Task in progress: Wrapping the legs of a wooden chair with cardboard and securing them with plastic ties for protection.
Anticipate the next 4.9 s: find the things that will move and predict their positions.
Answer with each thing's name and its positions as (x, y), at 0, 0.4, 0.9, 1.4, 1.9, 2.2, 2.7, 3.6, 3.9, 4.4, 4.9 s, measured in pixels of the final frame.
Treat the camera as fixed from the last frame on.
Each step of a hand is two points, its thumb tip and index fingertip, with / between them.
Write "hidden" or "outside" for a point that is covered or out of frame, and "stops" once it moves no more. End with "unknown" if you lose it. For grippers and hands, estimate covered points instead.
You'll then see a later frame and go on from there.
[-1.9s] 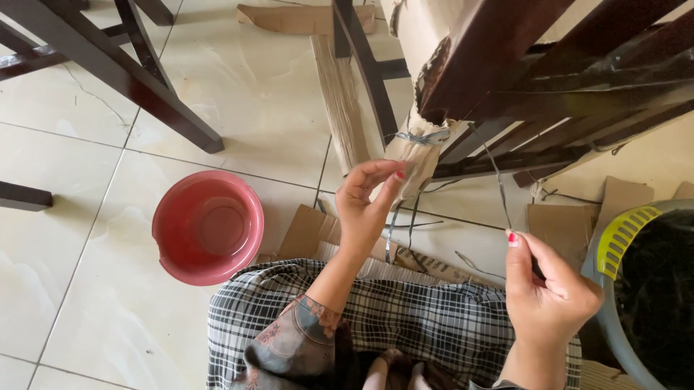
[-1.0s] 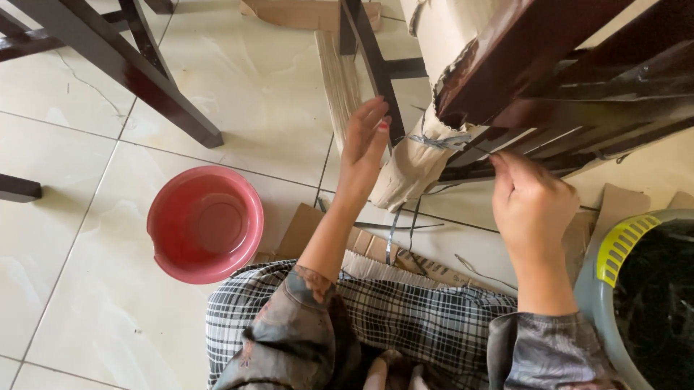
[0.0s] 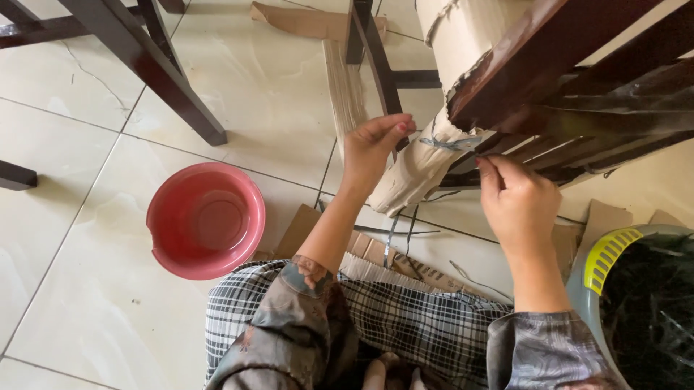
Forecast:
gray plastic tie: (418, 134) (377, 177) (391, 194) (403, 188) (429, 203) (429, 199) (430, 204) (413, 188) (407, 189) (396, 189) (401, 195)
left hand: (404, 125)/(406, 115) (359, 186)/(369, 186) (366, 223)/(374, 233) (427, 243)/(430, 245) (417, 198)/(431, 196) (424, 186)/(428, 187) (421, 190)/(426, 194) (410, 187)/(412, 185) (403, 188)/(405, 192) (393, 200)/(375, 166) (386, 189)/(387, 193)
right hand: (482, 160)/(485, 162) (440, 187)/(439, 186) (395, 195)/(437, 185) (400, 202)/(424, 201) (441, 210)/(439, 204) (429, 202)/(448, 189) (420, 220)/(417, 222) (417, 189)/(413, 192) (414, 190)/(410, 191) (403, 199)/(401, 201) (415, 201)/(417, 203)

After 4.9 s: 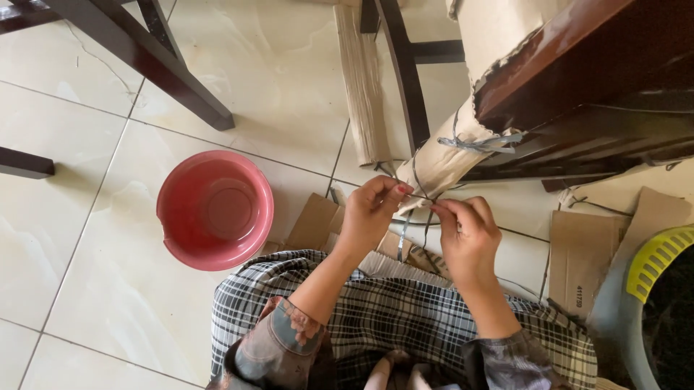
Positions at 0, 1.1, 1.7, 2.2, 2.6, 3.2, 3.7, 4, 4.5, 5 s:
gray plastic tie: (420, 194) (421, 181) (425, 183) (425, 195) (431, 186) (424, 180) (425, 184) (427, 186) (422, 178) (423, 180)
left hand: (402, 187)/(404, 190) (401, 174)/(403, 171) (426, 181)/(421, 178) (430, 189)/(431, 186) (430, 185)/(427, 183) (419, 187)/(419, 177) (421, 200)/(417, 155) (419, 198)/(417, 151) (418, 195)/(415, 147) (421, 191)/(394, 146)
right hand: (435, 201)/(437, 203) (430, 192)/(437, 199) (433, 206)/(440, 211) (421, 203)/(424, 206) (429, 189)/(430, 192) (442, 182)/(430, 186) (439, 186)/(428, 188) (440, 185)/(427, 185) (442, 186)/(428, 184) (436, 186)/(429, 189)

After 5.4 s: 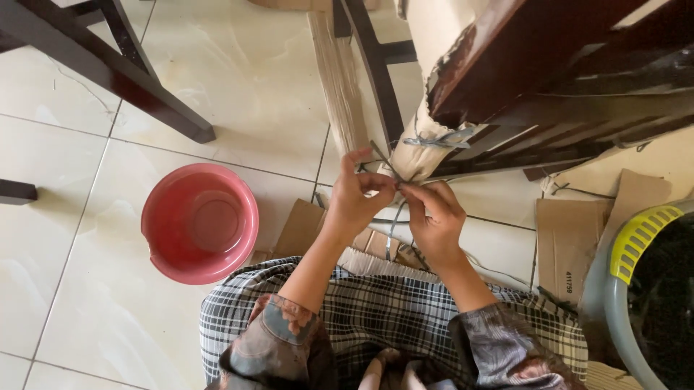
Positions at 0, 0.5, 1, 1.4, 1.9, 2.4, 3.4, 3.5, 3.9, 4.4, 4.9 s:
gray plastic tie: (408, 227) (408, 227) (408, 227) (431, 206) (426, 200) (445, 196) (413, 204) (412, 203) (406, 200) (363, 185) (396, 218)
left hand: (392, 191)/(371, 153) (382, 167)/(368, 155) (386, 215)/(373, 182) (375, 228)/(373, 217) (353, 206)/(351, 195) (350, 201)/(363, 172) (346, 183)/(351, 161) (353, 184)/(363, 159) (364, 188)/(369, 169) (362, 186)/(358, 185) (369, 229)/(365, 224)
right hand: (408, 181)/(400, 183) (419, 190)/(415, 189) (412, 236)/(423, 242) (423, 219)/(422, 219) (433, 206)/(432, 208) (448, 205)/(458, 203) (424, 189)/(420, 196) (424, 189)/(420, 197) (424, 194)/(417, 202) (421, 199)/(416, 202) (407, 218)/(403, 216)

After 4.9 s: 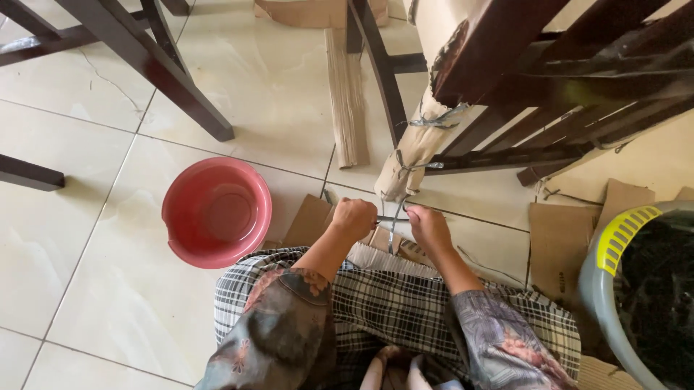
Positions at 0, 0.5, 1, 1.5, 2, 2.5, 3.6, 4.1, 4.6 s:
gray plastic tie: (399, 203) (419, 205) (416, 204) (419, 206) (403, 199) (408, 201) (373, 169) (396, 202) (397, 205)
left hand: (373, 224)/(368, 219) (368, 215)/(361, 203) (366, 206)/(362, 200) (366, 201)/(363, 191) (355, 192)/(358, 170) (360, 193)/(361, 175) (360, 173)/(359, 171) (375, 206)/(377, 210) (393, 202)/(398, 203)
right hand: (408, 212)/(405, 211) (443, 207)/(452, 204) (439, 199)/(437, 197) (457, 203)/(461, 209) (421, 187)/(427, 200) (427, 190)/(429, 197) (429, 186)/(423, 192) (411, 211)/(408, 207) (397, 218)/(397, 214)

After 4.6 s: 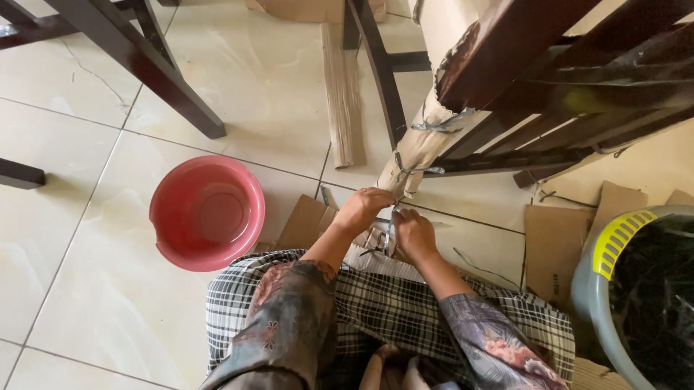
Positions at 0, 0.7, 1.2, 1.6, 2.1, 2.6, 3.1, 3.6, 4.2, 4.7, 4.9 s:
gray plastic tie: (395, 206) (390, 203) (393, 203) (390, 201) (386, 204) (377, 200) (387, 197) (394, 199) (394, 200) (388, 197) (389, 198)
left hand: (391, 203)/(396, 204) (388, 208)/(391, 209) (386, 202)/(389, 199) (386, 198)/(387, 193) (382, 206)/(383, 201) (369, 189)/(370, 195) (371, 178)/(373, 184) (376, 193)/(375, 197) (388, 202)/(391, 198) (387, 201)/(385, 201) (383, 200)/(382, 199)
right hand: (395, 220)/(395, 216) (392, 211)/(393, 209) (399, 207)/(396, 204) (392, 209)/(388, 206) (391, 208)/(390, 205) (383, 207)/(385, 204) (402, 201)/(400, 200) (400, 200)/(409, 199) (388, 208)/(391, 207) (392, 204)/(388, 194) (399, 204)/(393, 200)

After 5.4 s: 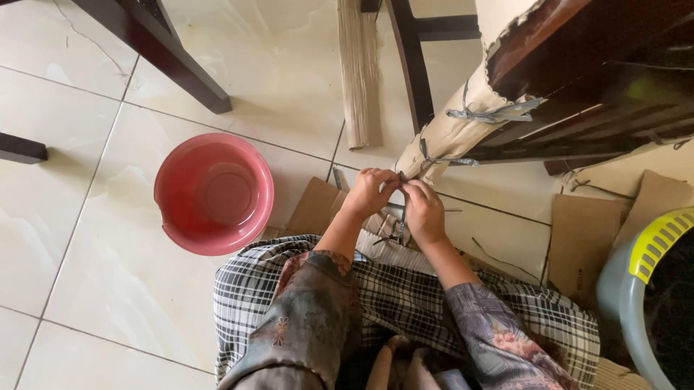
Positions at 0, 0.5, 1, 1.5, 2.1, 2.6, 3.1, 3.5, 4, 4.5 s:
dark gray plastic tie: (396, 206) (396, 206) (396, 206) (396, 206) (396, 206) (396, 206) (408, 198) (413, 191) (414, 196) (452, 221)
left hand: (400, 184)/(397, 181) (396, 189)/(392, 168) (392, 190)/(391, 168) (397, 182)/(379, 166) (386, 174)/(372, 161) (377, 193)/(366, 181) (384, 194)/(380, 188) (397, 182)/(388, 192) (371, 229)/(369, 202) (379, 264)/(385, 244)
right hand: (406, 187)/(403, 184) (408, 188)/(401, 186) (404, 187)/(403, 188) (404, 184)/(401, 185) (411, 186)/(410, 185) (387, 221)/(411, 219) (415, 206)/(425, 190) (412, 204)/(415, 201) (442, 227)/(444, 226) (491, 230)/(497, 239)

